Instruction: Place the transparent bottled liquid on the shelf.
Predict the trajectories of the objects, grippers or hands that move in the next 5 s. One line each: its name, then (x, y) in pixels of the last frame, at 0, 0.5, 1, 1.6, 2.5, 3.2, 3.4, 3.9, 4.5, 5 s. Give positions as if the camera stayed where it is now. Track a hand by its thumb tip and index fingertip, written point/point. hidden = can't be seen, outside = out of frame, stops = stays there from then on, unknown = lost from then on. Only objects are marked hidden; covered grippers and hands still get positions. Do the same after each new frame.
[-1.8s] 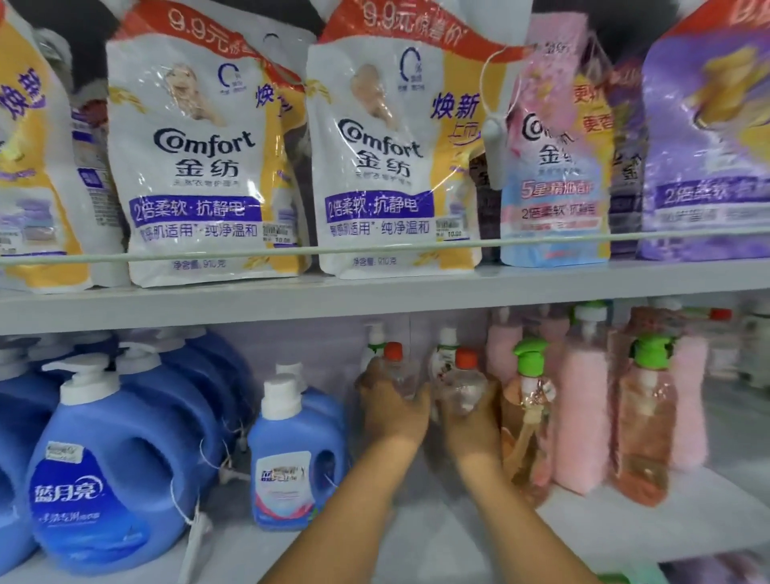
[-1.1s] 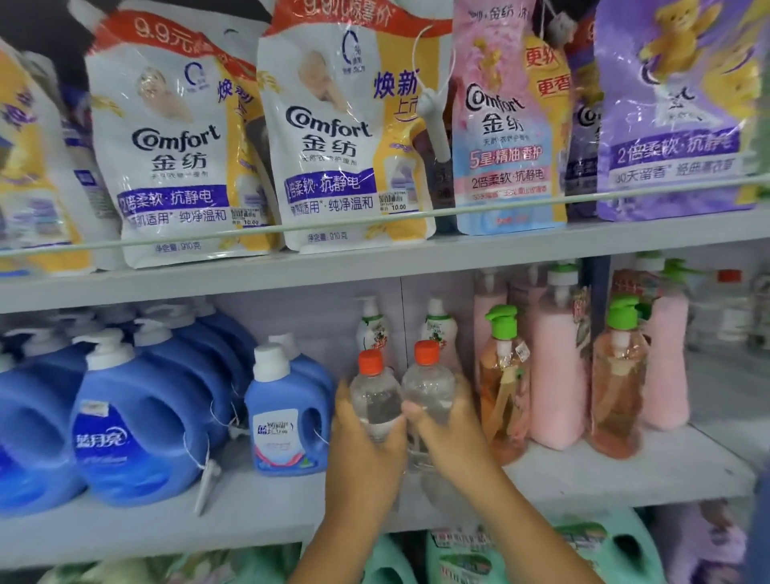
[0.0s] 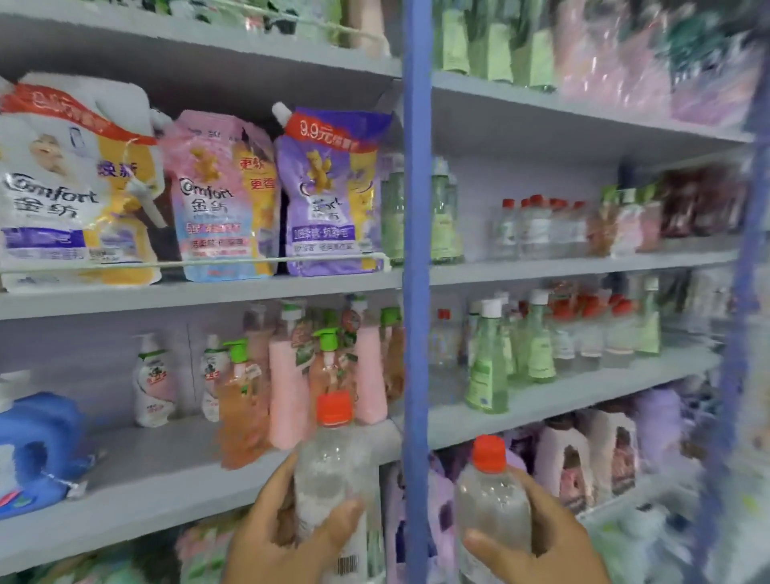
large clear bottle with red cap: (337, 500) (560, 332) (583, 212) (519, 230) (495, 216) stops
large clear bottle with red cap: (493, 524) (685, 371) (688, 218) (635, 225) (621, 235) stops
small clear bottle with red cap: hidden (536, 232) (536, 232) (536, 232) (530, 233) (486, 237) stops
left hand: (366, 517)/(340, 452) (561, 327)/(562, 296) (611, 197)/(567, 187) (535, 222)/(512, 221) (541, 218)/(530, 206) (492, 216)/(482, 202) (504, 218)/(478, 204) (500, 213)/(478, 206) (496, 216)/(489, 214) (496, 213)/(481, 209)
right hand: (447, 566)/(470, 479) (672, 372)/(676, 332) (684, 200)/(681, 197) (633, 210)/(634, 202) (530, 194)/(522, 190) (505, 207)/(499, 208) (505, 207)/(498, 208) (504, 204)/(495, 204) (507, 207)/(507, 211) (499, 208)/(499, 212)

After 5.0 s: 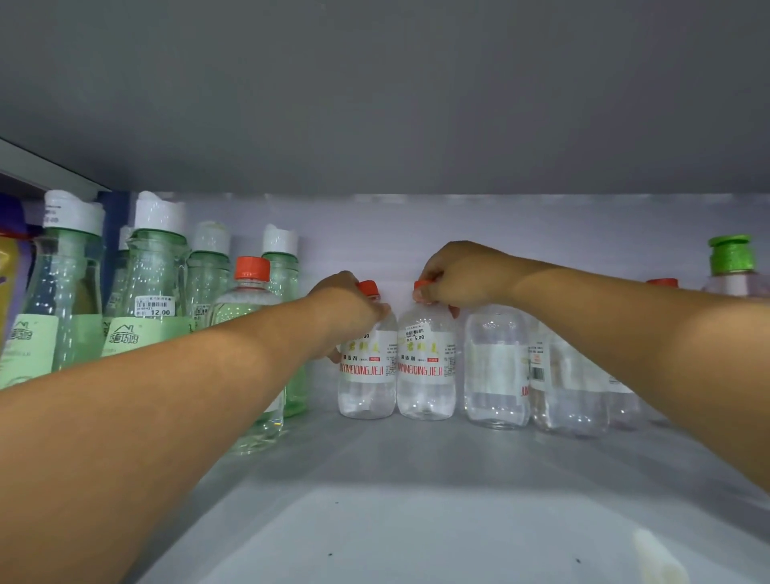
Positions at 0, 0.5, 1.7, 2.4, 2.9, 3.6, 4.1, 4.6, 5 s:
small clear bottle with red cap: (367, 355) (368, 354) (369, 356) (400, 401) stops
small clear bottle with red cap: (427, 355) (443, 363) stops
small clear bottle with red cap: (496, 361) (501, 357) (496, 359) (539, 363) stops
small clear bottle with red cap: (570, 371) (570, 371) (570, 371) (565, 358) (497, 362) (537, 361) (561, 359) (534, 356) (530, 357)
small clear bottle with red cap: (623, 385) (623, 385) (623, 385) (623, 385) (623, 385) (642, 354) (664, 361) (636, 359) (630, 357)
left hand: (389, 305)/(368, 296) (399, 305)/(379, 272) (397, 327)/(366, 317) (415, 295)/(370, 240) (538, 325)/(508, 299) (550, 332)/(538, 280) (609, 326)/(568, 278) (564, 289)/(525, 298) (554, 289)/(528, 297)
right hand: (412, 294)/(424, 303) (481, 294)/(491, 299) (458, 291)/(497, 302) (528, 287)/(581, 296) (538, 240)/(539, 248) (604, 288)/(626, 299) (625, 291)/(644, 302) (605, 290)/(599, 290) (615, 293)/(593, 290)

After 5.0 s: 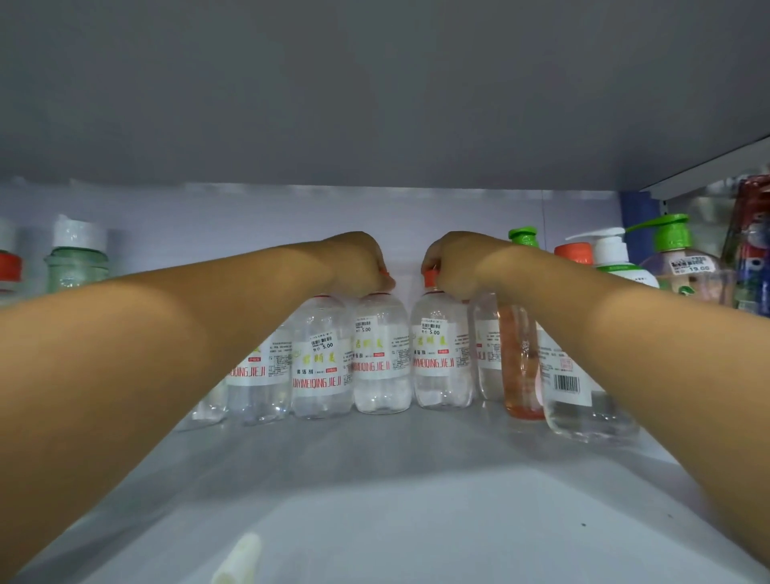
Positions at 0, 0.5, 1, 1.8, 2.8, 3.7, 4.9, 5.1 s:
large clear bottle with red cap: (584, 367) (584, 367) (584, 367) (375, 365) (205, 364) stops
small clear bottle with red cap: (487, 346) (487, 346) (487, 346) (487, 346) (527, 333) (495, 338) stops
pink soap bottle with green pump: (521, 349) (521, 349) (521, 349) (549, 341) (330, 356) (328, 364) stops
left hand: (391, 281)/(374, 290) (397, 280)/(377, 286) (402, 277)/(376, 275) (438, 302)/(421, 276) (336, 281)/(302, 275) (455, 318)/(437, 284) (442, 261)/(424, 236) (337, 223)/(287, 183)
right hand: (445, 282)/(433, 280) (435, 284)/(437, 285) (436, 225)/(443, 228) (517, 226)/(542, 256) (491, 281)/(501, 282) (475, 277)/(483, 284) (622, 188)/(607, 200) (685, 248)/(709, 235)

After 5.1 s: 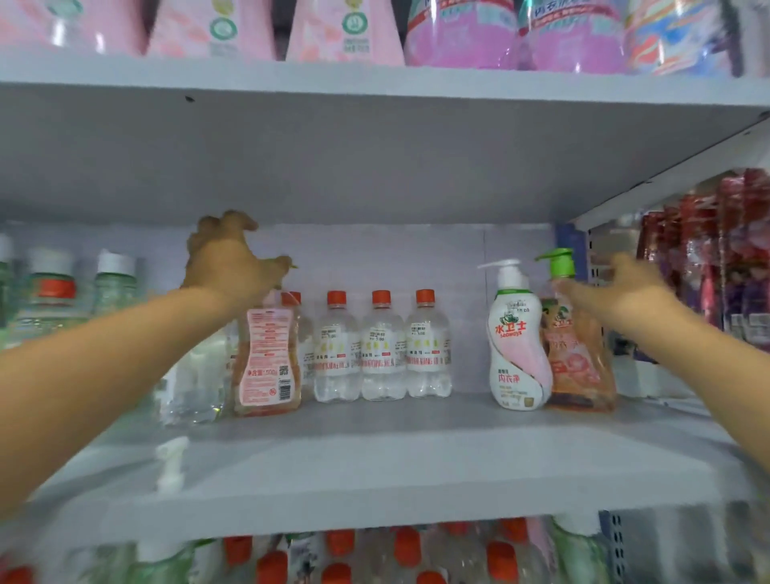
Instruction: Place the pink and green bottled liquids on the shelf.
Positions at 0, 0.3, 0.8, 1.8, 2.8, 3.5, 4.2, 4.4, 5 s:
large clear bottle with red cap: (48, 325) (48, 325) (48, 325) (48, 325) (48, 325) (48, 325) (48, 325) (48, 325) outside
pink soap bottle with green pump: (268, 355) (267, 357) (262, 356) hidden outside stops
pink soap bottle with green pump: (577, 352) (576, 351) (584, 357) hidden outside stops
left hand: (289, 259)/(255, 230) (295, 316)/(261, 298) (305, 344)/(282, 303) unknown
right hand: (556, 277)/(588, 266) (536, 324)/(555, 325) (542, 315)/(562, 315) outside outside outside outside outside outside/(72, 304)

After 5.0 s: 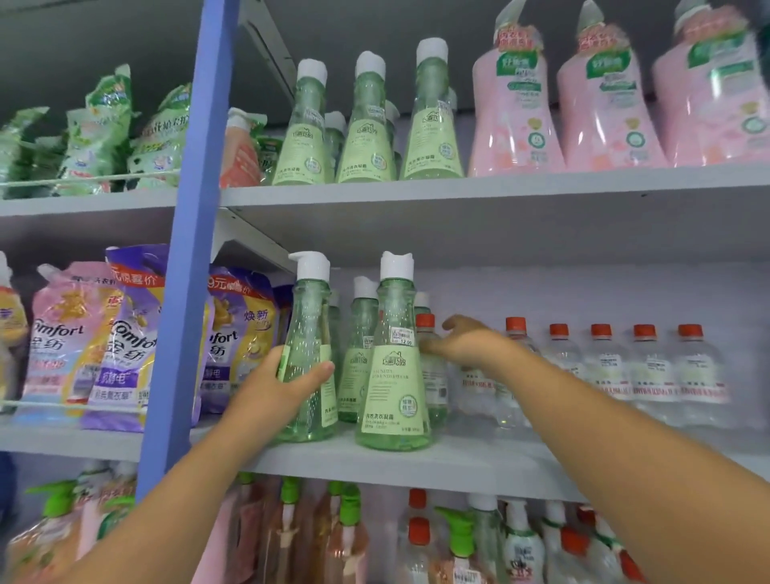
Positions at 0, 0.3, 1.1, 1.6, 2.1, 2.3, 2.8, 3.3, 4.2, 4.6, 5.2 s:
large clear bottle with red cap: (431, 371) (462, 377) (528, 371) stops
green bottle with white pump: (308, 355) (307, 356) (325, 358) (339, 358) (288, 353) stops
green bottle with white pump: (395, 361) (395, 361) (401, 362) (417, 359) stops
left hand: (337, 359)/(284, 338) (334, 359)/(284, 339) (351, 365)/(305, 343) (355, 368)/(309, 339) (328, 399)/(267, 339) (299, 396)/(276, 367) (310, 399)/(279, 374) (315, 395)/(250, 356) (300, 394)/(273, 381) (299, 393)/(268, 377) (305, 393)/(264, 372)
right hand: (414, 344)/(442, 332) (435, 359)/(465, 354) (371, 358)/(384, 343) (401, 362)/(408, 355) (402, 392)/(406, 372) (401, 391)/(405, 371) (396, 400)/(407, 372) (395, 396)/(409, 376) (398, 405)/(410, 382) (396, 405)/(413, 382) (393, 404)/(420, 383)

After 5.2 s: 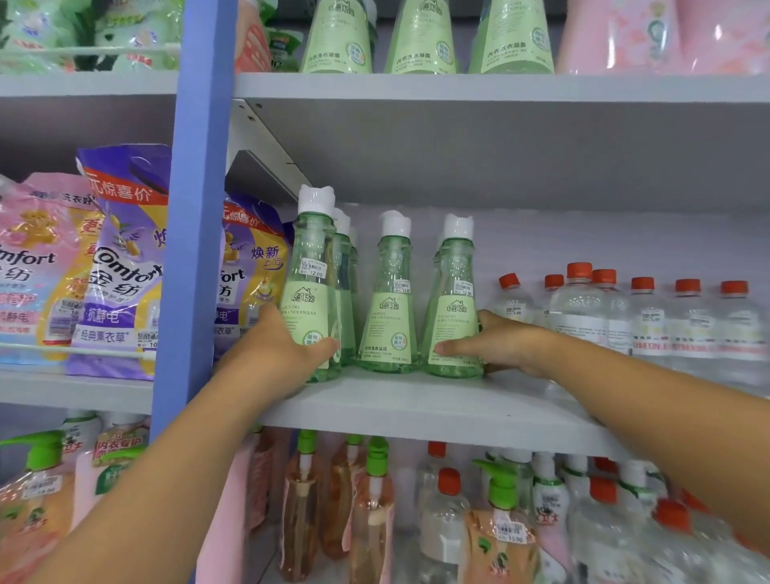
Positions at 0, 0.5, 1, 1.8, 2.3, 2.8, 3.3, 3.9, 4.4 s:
pink soap bottle with green pump: (503, 542) (503, 542) (571, 583) (456, 539) stops
green bottle with white pump: hidden (524, 519) (524, 519) (501, 519) outside outside (472, 297) (391, 299) (395, 299)
green bottle with white pump: hidden outside outside outside outside outside (629, 285) (481, 307) (475, 307)
left hand: (337, 339)/(284, 314) (425, 443)/(373, 393) outside (534, 529)/(492, 528) outside outside (535, 307)/(465, 304) (431, 305)/(362, 298) (410, 315)/(387, 294)
right hand: (432, 354)/(453, 332) (595, 391)/(596, 321) outside outside outside outside (612, 287)/(589, 290) (461, 309)/(464, 312) (452, 330)/(469, 301)

